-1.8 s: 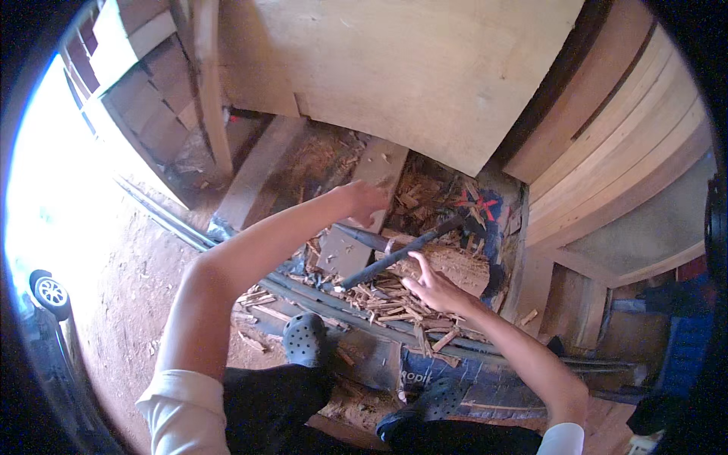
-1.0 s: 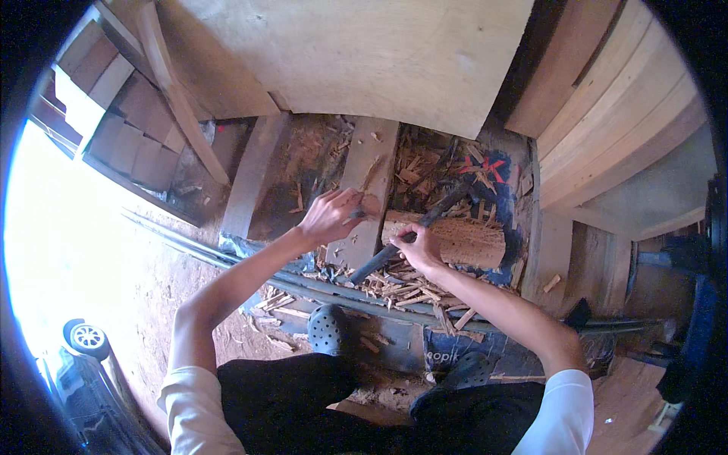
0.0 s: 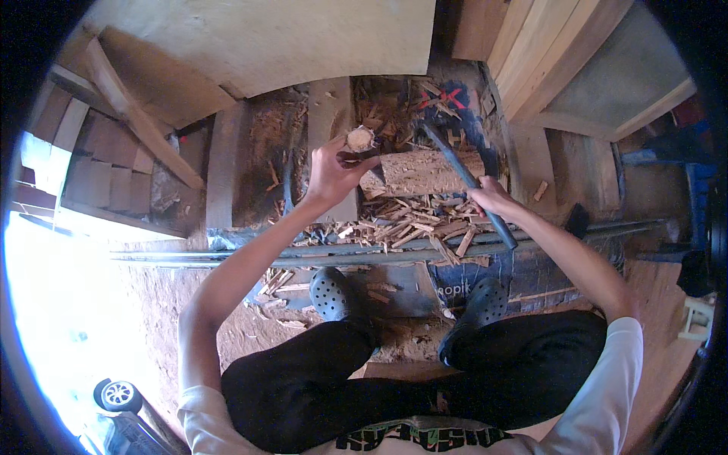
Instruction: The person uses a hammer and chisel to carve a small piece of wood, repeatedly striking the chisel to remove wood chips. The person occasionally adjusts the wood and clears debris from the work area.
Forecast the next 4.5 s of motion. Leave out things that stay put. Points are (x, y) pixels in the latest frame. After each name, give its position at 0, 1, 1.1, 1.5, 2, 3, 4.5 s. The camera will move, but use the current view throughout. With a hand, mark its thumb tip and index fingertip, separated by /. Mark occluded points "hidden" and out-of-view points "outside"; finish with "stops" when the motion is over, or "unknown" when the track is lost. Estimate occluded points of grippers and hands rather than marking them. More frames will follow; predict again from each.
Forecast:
wood-handled chisel: (364, 151) (380, 159) (379, 155) (378, 162) (379, 162) (396, 141) (408, 139)
claw hammer with blue metal handle: (464, 176) (459, 174) (459, 173) (459, 173) (466, 172) (523, 117) (608, 100)
left hand: (377, 158)/(367, 145) (395, 169)/(381, 147) (391, 166)/(380, 143) (385, 173)/(383, 146) (381, 176)/(383, 147) (418, 147)/(406, 148) (426, 152)/(410, 147)
right hand: (466, 191)/(476, 189) (462, 192)/(470, 189) (461, 193)/(470, 189) (462, 193)/(470, 189) (470, 188)/(479, 194) (529, 142)/(538, 158) (556, 103)/(558, 113)

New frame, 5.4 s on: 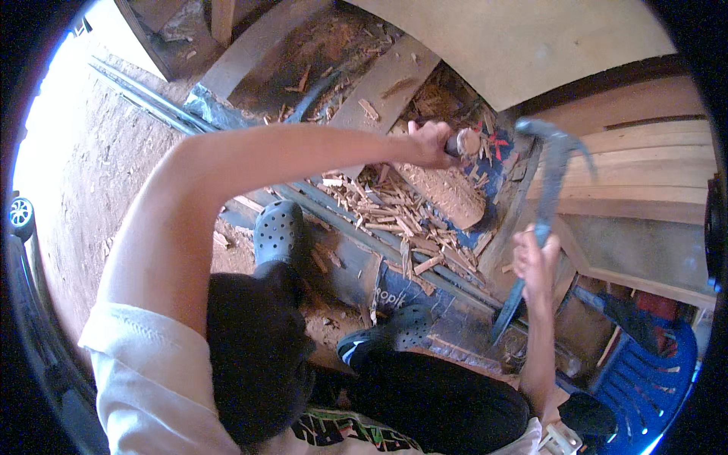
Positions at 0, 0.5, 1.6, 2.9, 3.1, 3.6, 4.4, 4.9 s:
wood-handled chisel: (457, 146) (461, 144) (455, 140) (446, 132) (444, 128) (445, 127) (440, 124) (438, 143)
claw hammer with blue metal handle: (544, 216) (519, 218) (551, 212) (487, 239) (466, 243) (461, 242) (461, 238) (453, 248)
left hand: (464, 168)/(447, 149) (467, 171)/(462, 133) (463, 162)/(456, 133) (470, 128)/(466, 133) (470, 122)/(466, 119) (478, 120)/(474, 118) (474, 113)/(468, 117) (470, 138)/(463, 141)
right hand: (524, 231)/(526, 236) (501, 231)/(506, 244) (533, 210)/(526, 224) (473, 249)/(476, 259) (453, 252)/(460, 259) (451, 248)/(459, 257) (451, 246)/(460, 254) (448, 256)/(456, 263)

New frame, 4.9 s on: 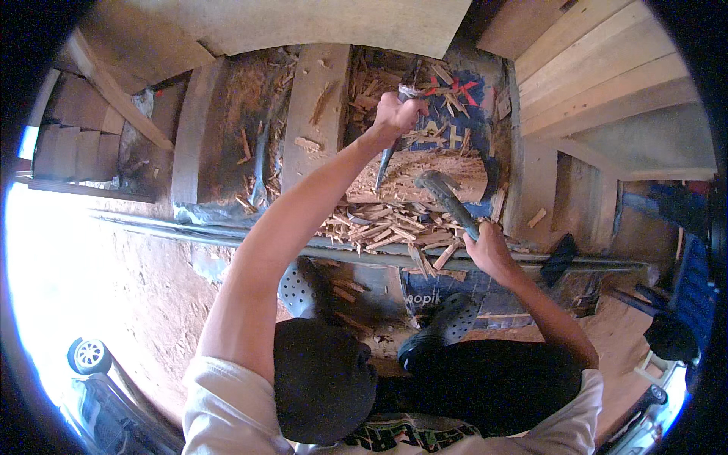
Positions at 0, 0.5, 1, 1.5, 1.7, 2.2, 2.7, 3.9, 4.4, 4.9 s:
wood-handled chisel: (395, 132) (361, 133) (369, 151) (371, 147) (358, 154) (344, 162) (337, 172) (373, 164) (358, 124) (349, 136)
claw hammer with blue metal handle: (468, 224) (467, 221) (465, 219) (466, 219) (466, 219) (466, 222) (465, 221) (480, 212) (483, 228) (476, 226)
left hand: (423, 108)/(420, 114) (374, 104)/(367, 110) (392, 155)/(382, 159) (396, 154)/(387, 155) (386, 154)/(375, 154) (372, 155)/(360, 157) (365, 164)/(353, 163) (398, 147)/(392, 149) (377, 115)/(375, 122) (348, 100)/(342, 100)

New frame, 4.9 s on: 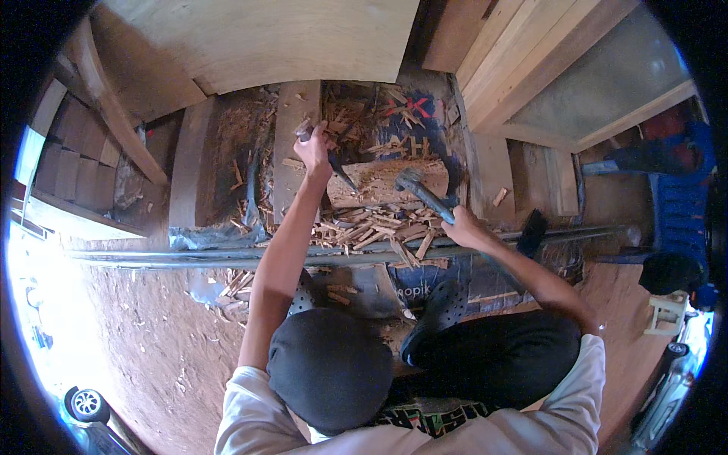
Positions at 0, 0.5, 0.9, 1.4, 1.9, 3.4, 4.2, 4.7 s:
wood-handled chisel: (326, 155) (312, 185) (312, 185) (314, 200) (342, 174) (345, 156) (332, 176) (320, 177)
claw hammer with blue metal handle: (447, 216) (446, 217) (447, 215) (447, 217) (472, 167) (456, 214) stops
left hand: (323, 124)/(318, 125) (291, 164)/(291, 171) (294, 164)/(285, 170) (326, 178)/(323, 187) (357, 157)/(352, 173) (356, 129)/(354, 130) (329, 151)/(322, 160) (318, 155)/(309, 162)
right hand: (442, 225)/(454, 223) (443, 227)/(454, 225) (444, 225)/(455, 223) (442, 222)/(454, 226) (456, 181)/(471, 183) (448, 221)/(459, 218) stops

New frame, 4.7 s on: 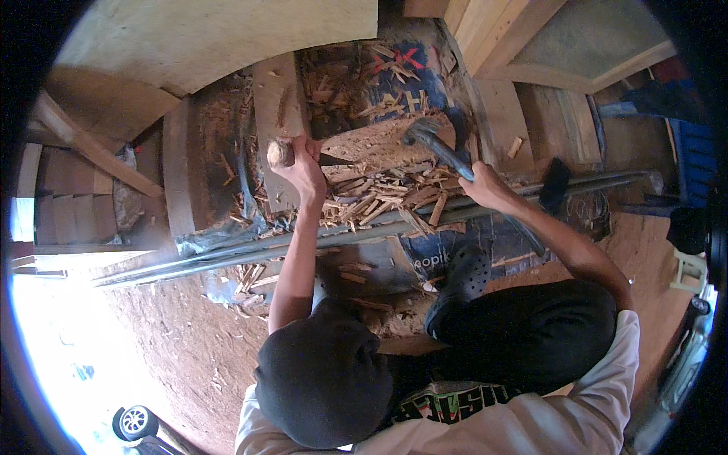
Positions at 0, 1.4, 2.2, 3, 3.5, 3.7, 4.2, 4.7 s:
wood-handled chisel: (307, 156) (305, 163) (291, 176) (298, 183) (302, 167) (318, 145) (300, 158) (310, 148)
left hand: (299, 132)/(291, 142) (322, 146)/(317, 159) (303, 150)/(298, 161) (312, 162)/(305, 174) (320, 146)/(312, 154) (334, 128)/(318, 129) (323, 138)/(316, 148) (322, 135)/(316, 146)

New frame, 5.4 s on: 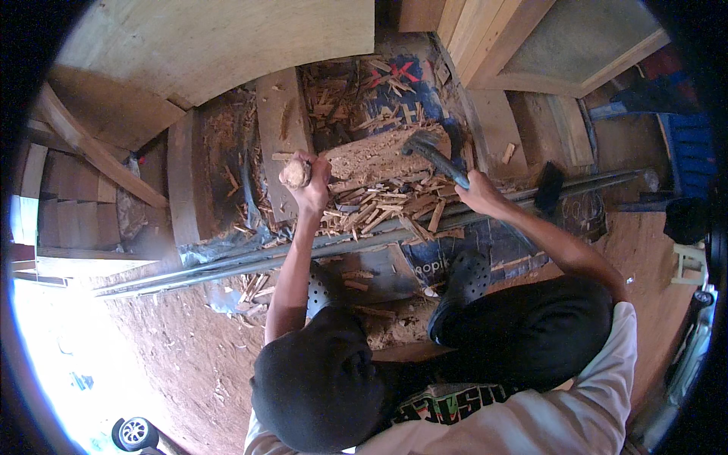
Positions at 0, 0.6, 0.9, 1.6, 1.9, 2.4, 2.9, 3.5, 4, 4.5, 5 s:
wood-handled chisel: (303, 174) (306, 179) (299, 178) (326, 159) (326, 178) (317, 176) (301, 190) (300, 197) (304, 201) stops
claw hammer with blue metal handle: (461, 180) (460, 182) (460, 183) (460, 184) (460, 188) (448, 226) stops
left hand: (321, 159)/(315, 164) (326, 161)/(321, 165) (308, 160)/(302, 165) (346, 142)/(338, 152) (341, 162)/(333, 170) (323, 155)/(315, 164) (298, 170)/(292, 179) (286, 175)/(283, 190) unknown
right hand: (457, 189)/(468, 188) (455, 191)/(467, 191) (454, 193)/(466, 194) (456, 193)/(468, 193) (455, 198)/(466, 195) (447, 236)/(454, 221) (530, 173)/(540, 177) (536, 187)/(551, 192) (536, 188)/(552, 191) (534, 189)/(551, 190) (539, 196)/(554, 194)

